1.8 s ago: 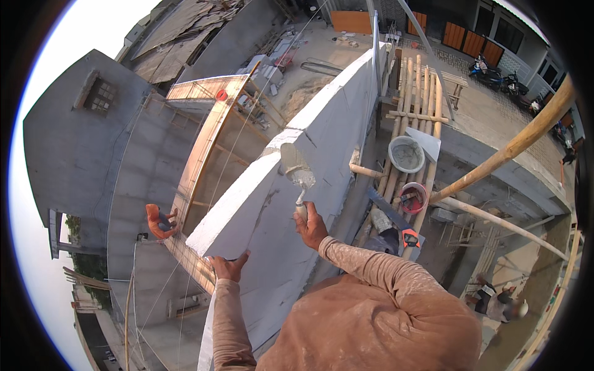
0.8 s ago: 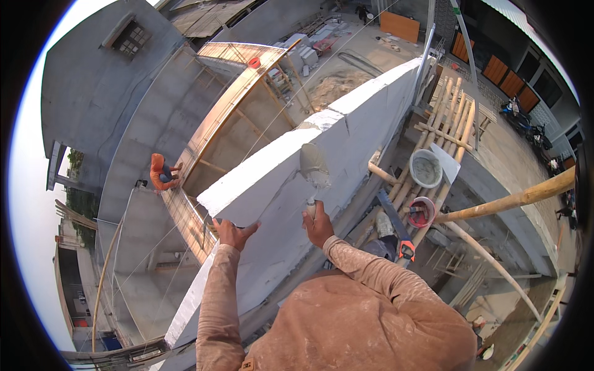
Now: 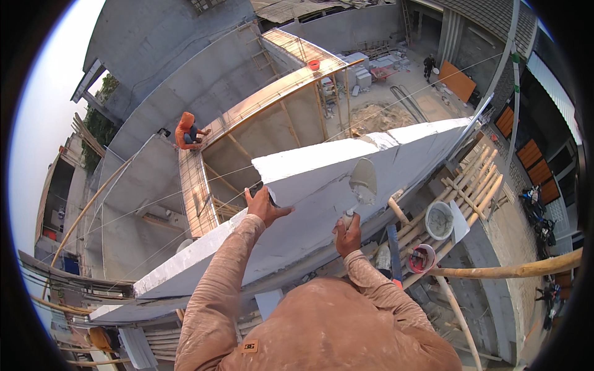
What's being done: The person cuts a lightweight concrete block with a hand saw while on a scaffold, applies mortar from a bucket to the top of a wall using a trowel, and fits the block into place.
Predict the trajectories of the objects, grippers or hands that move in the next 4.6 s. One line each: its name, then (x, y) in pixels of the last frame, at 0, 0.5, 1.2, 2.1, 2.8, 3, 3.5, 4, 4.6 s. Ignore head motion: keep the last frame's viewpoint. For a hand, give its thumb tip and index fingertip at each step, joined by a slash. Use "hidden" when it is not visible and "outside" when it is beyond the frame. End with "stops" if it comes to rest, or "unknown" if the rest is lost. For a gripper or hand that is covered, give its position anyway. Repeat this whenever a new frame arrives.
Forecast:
steel mortar trowel: (360, 193) (369, 189) (435, 282) (429, 254) (435, 232) (435, 232) hidden hidden hidden
left hand: (291, 212)/(275, 186) (296, 208)/(277, 181) (295, 214)/(274, 202) (303, 284)/(295, 281) (325, 283)/(316, 281) (322, 292)/(313, 294) (326, 346)/(326, 346) (302, 348)/(306, 348) (330, 350)/(334, 353)
right hand: (338, 219)/(345, 214) (343, 221)/(351, 213) (420, 292)/(425, 295) (430, 253)/(433, 257) (415, 242)/(422, 242) (400, 247)/(406, 245) (380, 238)/(381, 233) (334, 264)/(334, 260) (316, 267)/(318, 259)

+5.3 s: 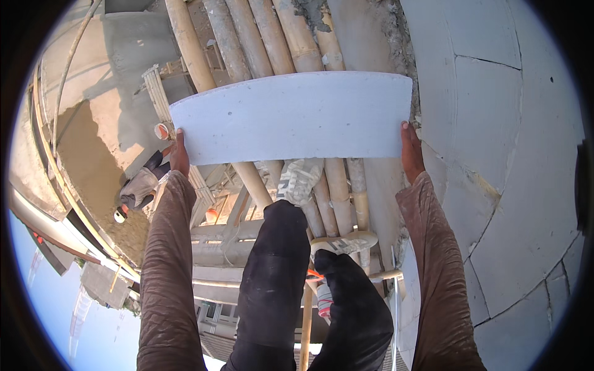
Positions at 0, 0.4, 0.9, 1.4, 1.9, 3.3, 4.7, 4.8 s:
white lightweight concrete block: (292, 118) (281, 119) (280, 91) (293, 177) outside hidden hidden hidden
left hand: (179, 130)/(182, 137) (165, 117)/(162, 128) (226, 107)/(233, 72) (235, 176)/(252, 137) outside unknown
right hand: (403, 121)/(400, 117) (411, 128)/(399, 145) (347, 121)/(373, 62) (351, 205)/(358, 173) outside unknown

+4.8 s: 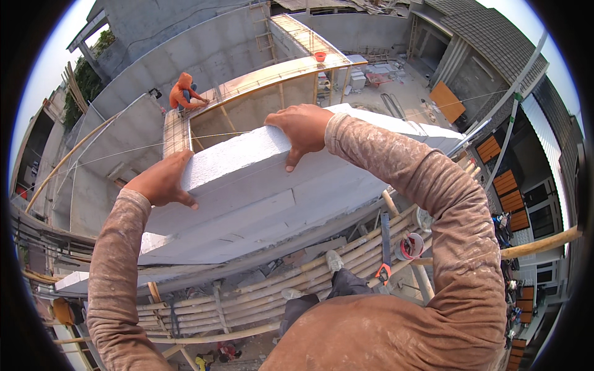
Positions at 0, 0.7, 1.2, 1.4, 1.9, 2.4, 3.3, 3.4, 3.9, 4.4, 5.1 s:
white lightweight concrete block: (251, 173) (267, 169) (263, 166) (261, 165) (267, 166) (260, 159) (239, 158) stops
left hand: (193, 208)/(190, 161) (208, 198)/(194, 154) (212, 169)/(197, 153) (213, 174)/(195, 155) (205, 177)/(188, 156) (195, 169)/(185, 151) (177, 159)/(177, 149) (176, 158)/(176, 149) (175, 158)/(177, 151) stops
right hand: (293, 168)/(274, 128) (435, 120)/(450, 101) (370, 182)/(379, 165) (364, 161)/(378, 139) (356, 159)/(357, 158) (337, 156)/(332, 156) (331, 160)/(330, 159) (332, 160)/(331, 161) (342, 155)/(339, 155) (324, 158)/(325, 161) (323, 155)/(322, 152)

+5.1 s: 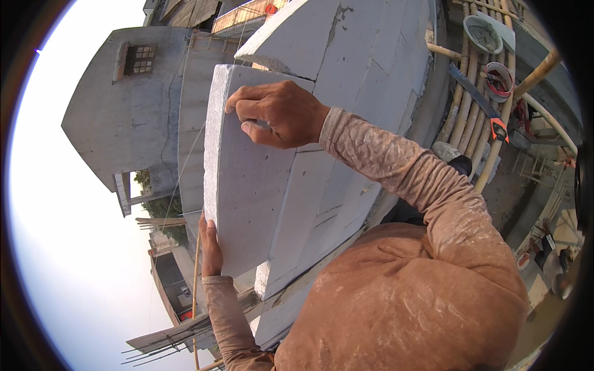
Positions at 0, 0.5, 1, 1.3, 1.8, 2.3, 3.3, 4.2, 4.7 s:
white lightweight concrete block: (249, 171) (249, 171) (255, 165) (254, 159) (241, 200) (246, 207) (171, 277) (71, 266) hidden
left hand: (207, 222)/(211, 213) (208, 222)/(212, 213) (210, 222)/(211, 210) (242, 223)/(209, 207) (261, 221)/(217, 222) (270, 243)/(251, 246) (244, 274)/(247, 271) (142, 304)/(124, 245) (398, 124)/(398, 130)
right hand: (250, 125)/(252, 119) (255, 116)/(256, 112) (316, 56)/(318, 51) (227, 80)/(229, 71) (227, 226)/(209, 201) (249, 211)/(225, 190) (168, 273)/(148, 243) unknown

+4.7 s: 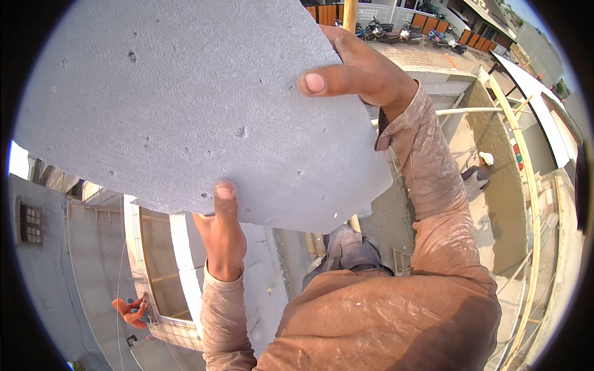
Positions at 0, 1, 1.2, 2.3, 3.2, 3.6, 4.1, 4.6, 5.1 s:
white lightweight concrete block: (204, 111) (321, 205) (318, 229) (309, 229) (316, 197) (309, 199) (305, 198) (309, 194) (311, 194)
hand saw with orange handle: (307, 163) (307, 163) (307, 163) (316, 167) (377, 210) (360, 208) (359, 217) (354, 214) (354, 221)
left hand: (212, 187)/(225, 201) (300, 204)/(310, 207) (293, 220)/(303, 224) (286, 219)/(291, 224) (304, 197)/(306, 199) (297, 196)/(299, 199) (292, 192)/(292, 198) (332, 221)/(323, 199) (332, 223)/(322, 199)
right hand: (297, 94)/(281, 38) (318, 174)/(318, 185) (340, 186)/(344, 191) (337, 185)/(335, 179) (388, 255)/(390, 259) (374, 248)/(377, 251) (370, 251)/(374, 253) (366, 252)/(371, 257) (363, 255)/(368, 260)

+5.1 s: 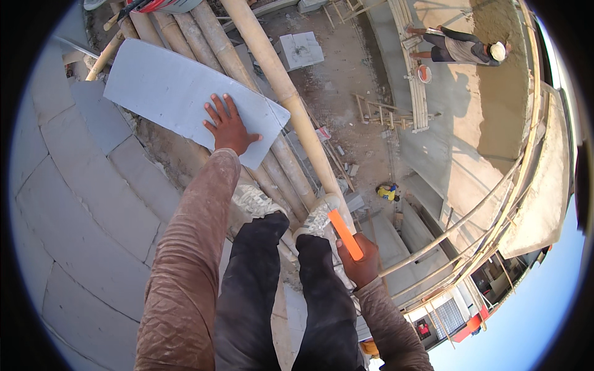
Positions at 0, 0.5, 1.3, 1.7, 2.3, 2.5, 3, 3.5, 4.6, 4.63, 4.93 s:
hand saw with orange handle: (306, 172) (310, 170) (323, 185) (322, 190) (299, 144) (313, 185) (276, 139) (269, 138) (281, 134) (281, 133) (292, 145)
right hand: (338, 242)/(348, 248) (332, 221)/(343, 230) (339, 238)/(347, 244) (340, 244)/(348, 251) (316, 206)/(327, 209) (327, 244)/(337, 246) (288, 195)/(296, 185) (295, 200)/(298, 181) (293, 192)/(303, 164) (293, 192)/(302, 164) (302, 204)/(312, 176)

